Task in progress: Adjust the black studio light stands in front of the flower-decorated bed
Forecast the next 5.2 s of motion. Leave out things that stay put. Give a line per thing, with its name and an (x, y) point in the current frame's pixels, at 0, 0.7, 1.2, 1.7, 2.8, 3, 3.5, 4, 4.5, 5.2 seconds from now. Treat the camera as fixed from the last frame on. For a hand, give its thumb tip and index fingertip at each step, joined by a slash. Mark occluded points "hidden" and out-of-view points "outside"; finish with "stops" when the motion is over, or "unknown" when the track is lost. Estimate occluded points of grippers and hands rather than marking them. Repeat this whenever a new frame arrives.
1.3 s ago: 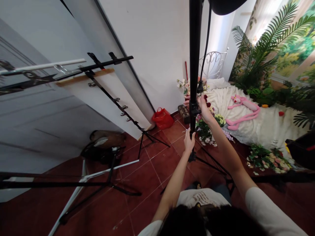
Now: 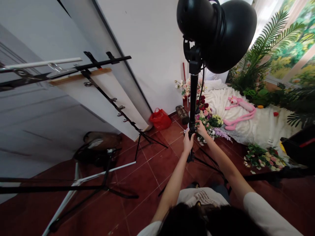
black light stand with dome reflector lamp: (193, 110) (196, 133) stops
black light stand with red-striped LED light: (281, 174) (281, 174) (281, 174) (298, 172) (304, 170) outside outside outside outside outside
left hand: (194, 134)/(191, 129) (200, 149)/(198, 147) (259, 169)/(261, 165) (281, 178)/(278, 176) (274, 178)/(277, 171) (278, 177)/(279, 171) stops
right hand: (193, 125)/(194, 124) (211, 149)/(206, 154) (264, 190)/(255, 184) (278, 184)/(280, 188) (276, 165)/(276, 167) unknown

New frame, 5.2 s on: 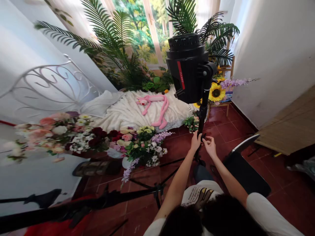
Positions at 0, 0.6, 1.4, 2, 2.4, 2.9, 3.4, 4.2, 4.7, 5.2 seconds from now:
black light stand with dome reflector lamp: (104, 200) (104, 200) (40, 197) (45, 194) (38, 197) outside outside (22, 186) (30, 185) (29, 186)
black light stand with red-striped LED light: (203, 113) (188, 150) stops
left hand: (201, 134)/(200, 131) (177, 156)/(179, 156) (108, 203)/(99, 201) (108, 202)/(102, 200) (109, 202)/(102, 200) (108, 203)/(100, 201) (101, 199)/(102, 193) (103, 199)/(102, 194) stops
right hand: (203, 139)/(207, 138) (198, 149)/(200, 148) (98, 183)/(108, 187) (99, 186)/(109, 185) (100, 198)/(99, 199) outside/(21, 225) outside (100, 189)/(97, 188) (94, 191)/(98, 182) (95, 189)/(103, 186)

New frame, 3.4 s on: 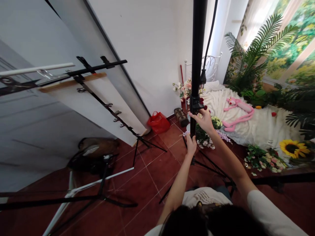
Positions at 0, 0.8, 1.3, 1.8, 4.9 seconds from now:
black light stand with dome reflector lamp: (195, 104) (194, 105) (194, 107) (194, 107) (200, 140)
black light stand with red-striped LED light: (283, 180) (283, 180) (283, 180) (283, 180) (302, 175)
right hand: (189, 114)/(189, 111) (197, 131)/(195, 129) (193, 129)/(195, 126) (193, 128)/(195, 130) (289, 169)/(303, 170)

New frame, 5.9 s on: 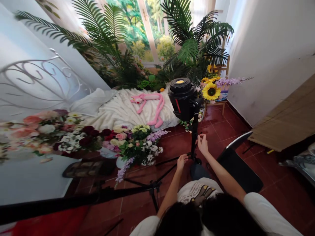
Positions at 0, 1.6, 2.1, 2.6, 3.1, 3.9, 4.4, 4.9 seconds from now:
black light stand with dome reflector lamp: (103, 195) (19, 184) (13, 186) (11, 184) outside (23, 194) (34, 187) (48, 185)
left hand: (184, 154)/(186, 156) (89, 198)/(93, 191) (90, 198)/(94, 191) (90, 197)/(95, 191) (93, 196)/(90, 192) (100, 191)/(93, 193) (101, 191)/(94, 194) (115, 196)/(107, 198)
right hand: (198, 137)/(200, 137) (78, 189)/(86, 183) (90, 186)/(82, 184) (89, 185)/(83, 187) outside (81, 206)/(67, 199) unknown

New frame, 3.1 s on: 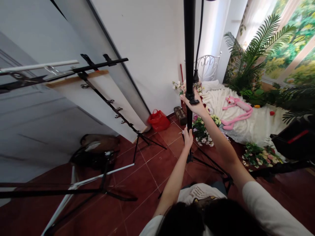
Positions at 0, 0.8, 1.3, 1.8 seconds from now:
black light stand with dome reflector lamp: (190, 100) (190, 108) (190, 108) (190, 110)
left hand: (191, 129)/(190, 127) (193, 131)/(190, 129) (193, 131)/(190, 129) (192, 139)/(189, 136)
right hand: (181, 97)/(182, 90) (191, 129)/(189, 121) unknown

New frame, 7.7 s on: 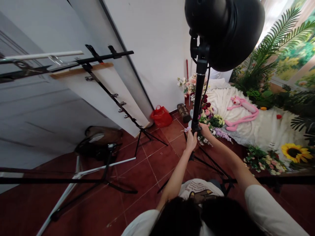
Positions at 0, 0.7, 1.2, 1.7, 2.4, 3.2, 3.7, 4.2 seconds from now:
black light stand with dome reflector lamp: (197, 106) (198, 107) (197, 106) (198, 106) (197, 106) (198, 105) (196, 106) (190, 105)
left hand: (195, 132)/(194, 129) (196, 132)/(194, 129) (196, 134)/(194, 128) (195, 131)/(192, 128) (195, 131)/(193, 129) (196, 130)/(193, 128) (196, 131)/(194, 129) (204, 148)/(202, 147)

